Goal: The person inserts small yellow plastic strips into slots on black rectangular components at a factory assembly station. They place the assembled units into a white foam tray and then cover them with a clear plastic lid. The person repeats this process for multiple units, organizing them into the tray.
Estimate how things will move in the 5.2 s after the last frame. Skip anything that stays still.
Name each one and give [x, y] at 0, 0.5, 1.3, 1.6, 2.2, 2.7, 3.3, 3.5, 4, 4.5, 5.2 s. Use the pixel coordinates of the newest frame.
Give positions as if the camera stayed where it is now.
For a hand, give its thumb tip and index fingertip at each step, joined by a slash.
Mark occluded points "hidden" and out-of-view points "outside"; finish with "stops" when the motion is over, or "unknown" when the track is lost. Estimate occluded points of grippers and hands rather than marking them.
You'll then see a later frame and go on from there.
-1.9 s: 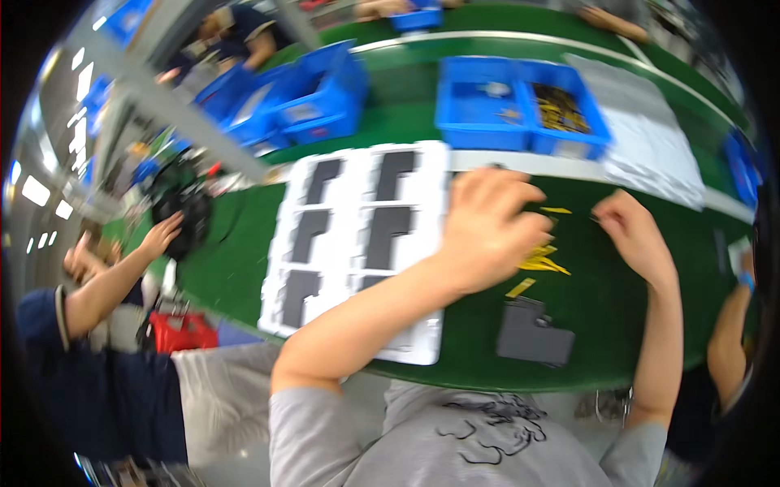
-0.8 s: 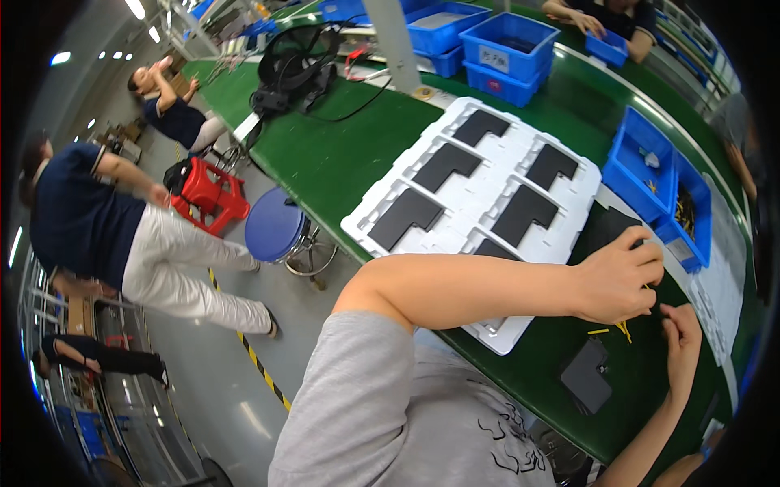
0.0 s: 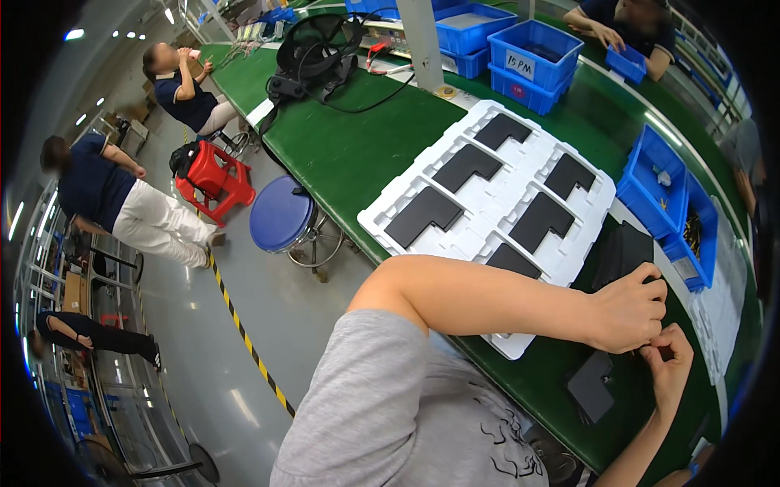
black L-shaped plate: [590, 388] [590, 388] [590, 388] [590, 388] [590, 388] [590, 388] [590, 388] [603, 393] [641, 337] [633, 336] [640, 332]
left hand: [640, 341]/[639, 330] [637, 335]/[637, 323] [636, 342]/[637, 331] [641, 343]/[638, 330] [638, 337]/[636, 327] [599, 365]/[633, 334] [555, 380]/[582, 357] [599, 369]/[617, 359] [645, 317]/[649, 302] [635, 322]/[635, 305] [648, 313]/[658, 290]
right hand: [642, 353]/[653, 349] [654, 349]/[665, 346] [641, 352]/[652, 345] [642, 353]/[653, 345] [652, 346]/[663, 344] [664, 327]/[674, 310] [657, 327]/[658, 321] [658, 331]/[660, 324] [667, 324]/[668, 314] [656, 325]/[657, 317] [663, 326]/[656, 317]

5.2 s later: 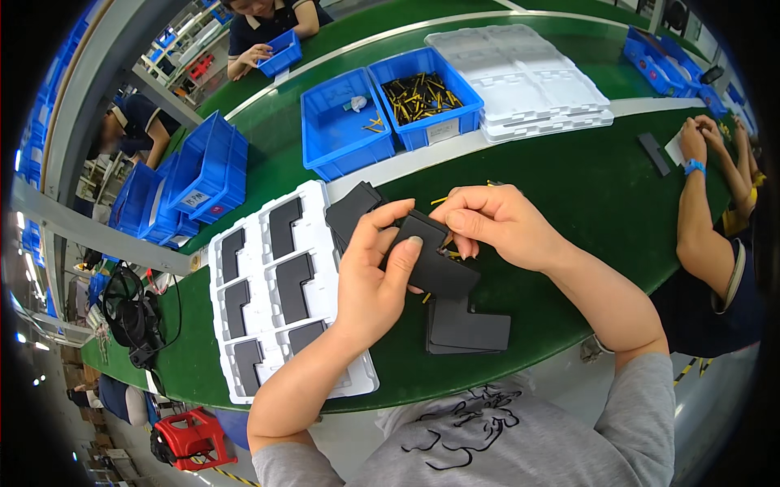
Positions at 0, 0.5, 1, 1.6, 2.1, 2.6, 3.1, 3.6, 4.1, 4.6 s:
black L-shaped plate: [430, 259] [425, 274] [359, 226] [352, 215] stops
black L-shaped plate: [464, 326] [464, 326] [464, 326] [464, 326] [464, 326] [464, 326] [464, 326] [475, 327] [445, 265] [444, 265]
left hand: [415, 241]/[407, 209] [407, 243]/[409, 206] [349, 197]/[340, 184] [429, 246]/[420, 240] [434, 242]/[428, 243] [422, 253]/[419, 245] [439, 349]/[443, 289] [444, 327]/[446, 296] [424, 251]/[416, 240] [428, 253]/[419, 240]
right hand: [447, 223]/[433, 226] [448, 241]/[434, 232] [450, 246]/[453, 240] [460, 229]/[462, 226] [464, 232]/[458, 226] [458, 214]/[457, 213] [457, 210]/[443, 207] [449, 219]/[437, 214] [448, 227]/[441, 216] [445, 234]/[440, 228]

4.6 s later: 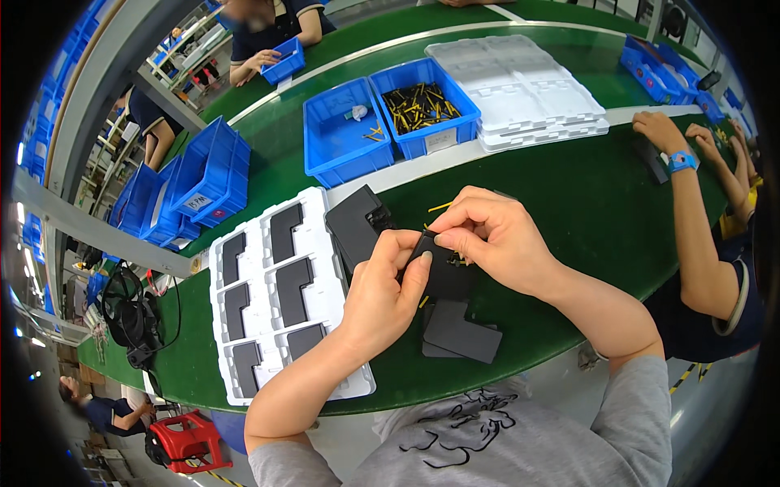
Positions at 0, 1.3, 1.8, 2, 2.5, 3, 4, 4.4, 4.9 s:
black L-shaped plate: [441, 270] [425, 277] [357, 228] stops
black L-shaped plate: [459, 332] [459, 332] [459, 332] [459, 332] [459, 332] [459, 332] [459, 332] [469, 334] [444, 284]
small yellow-backed strip: hidden hidden [496, 197] [491, 194] [470, 221] [456, 270] hidden hidden hidden
left hand: [426, 258]/[417, 245] [398, 234]/[403, 208] [335, 201]/[333, 188] [373, 222]/[371, 210] [447, 283]/[447, 274] [449, 284]/[448, 275] [448, 361]/[451, 295] [458, 343]/[463, 302] [446, 296]/[436, 256]
right hand: [442, 239]/[437, 233] [446, 233]/[437, 230] [489, 187]/[490, 181] [495, 206]/[501, 193] [478, 226]/[478, 221] [468, 276]/[461, 267] [475, 225]/[462, 219] [474, 225]/[465, 218] [471, 241]/[456, 221]

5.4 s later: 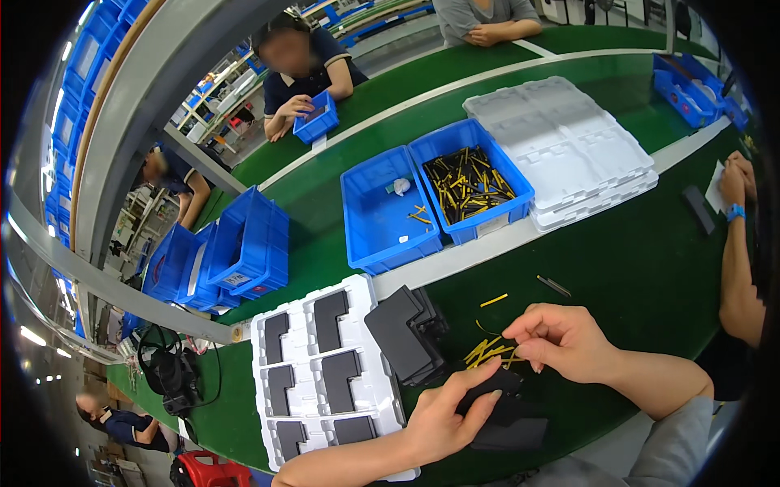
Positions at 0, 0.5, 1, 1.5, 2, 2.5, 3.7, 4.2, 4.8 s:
black L-shaped plate: [496, 393] [496, 391] [496, 388] [497, 387] [495, 379] [495, 380] [492, 391] [502, 413] [408, 331]
left hand: [494, 394]/[491, 359] [495, 391]/[495, 350] [494, 387]/[481, 335] [494, 388]/[483, 340] [484, 379]/[467, 337] [485, 379]/[467, 335] [479, 381]/[475, 341] [489, 398]/[496, 349] [395, 304]/[391, 289]
right hand: [520, 346]/[506, 337] [521, 338]/[512, 334] [519, 348]/[507, 336] [515, 351]/[503, 344] [514, 343]/[508, 342] [504, 353]/[496, 349] [513, 361]/[496, 358] [526, 377]/[515, 361] [549, 301]/[558, 280]

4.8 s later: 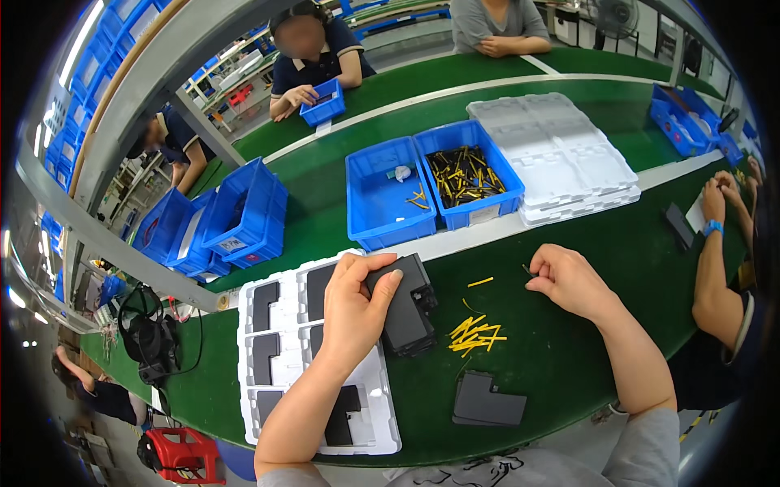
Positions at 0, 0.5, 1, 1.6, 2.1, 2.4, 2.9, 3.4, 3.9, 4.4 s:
black L-shaped plate: [485, 403] [485, 403] [485, 403] [498, 377] [495, 380] [491, 378] [489, 366] [492, 366] [485, 366] [486, 370]
small yellow-backed strip: [528, 270] [526, 275] [526, 265] [530, 277] [547, 261] [538, 268] [533, 270] [520, 301] [502, 337] [493, 353]
left hand: [392, 275]/[389, 262] [393, 282]/[394, 269] [463, 426]/[479, 368] [486, 371]/[494, 350] [489, 365]/[501, 335] [484, 357]/[493, 321] [489, 360]/[500, 345] [488, 359]/[499, 343] [487, 358]/[495, 344] [484, 360]/[485, 357]
right hand: [532, 291]/[541, 271] [539, 276]/[547, 272] [538, 268]/[540, 262] [546, 278]/[544, 275] [557, 265]/[556, 265] [554, 267]/[556, 266] [548, 272]/[545, 268] [546, 255]/[537, 243] [508, 331]/[499, 318] [503, 355]/[503, 347]

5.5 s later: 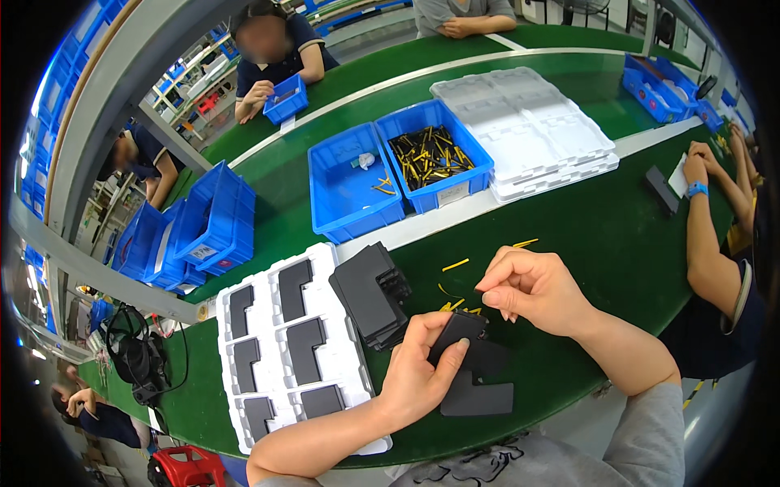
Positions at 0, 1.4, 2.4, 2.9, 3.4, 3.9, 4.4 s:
black L-shaped plate: [469, 347] [465, 344] [469, 344] [364, 281] [362, 288] stops
small yellow-backed strip: [525, 243] [525, 243] [525, 243] [514, 245] [489, 272] [506, 270] [492, 293]
left hand: [462, 346]/[450, 322] [458, 341]/[441, 293] [460, 343]/[457, 289] [349, 261]/[334, 238] [466, 365]/[479, 357] [463, 362]/[474, 354] [462, 349]/[461, 331]
right hand: [487, 298]/[482, 292] [468, 307]/[478, 319] [488, 289]/[475, 294] [527, 243]/[531, 236] [505, 268]/[500, 266] [519, 267]/[517, 265] [505, 291]/[496, 287]

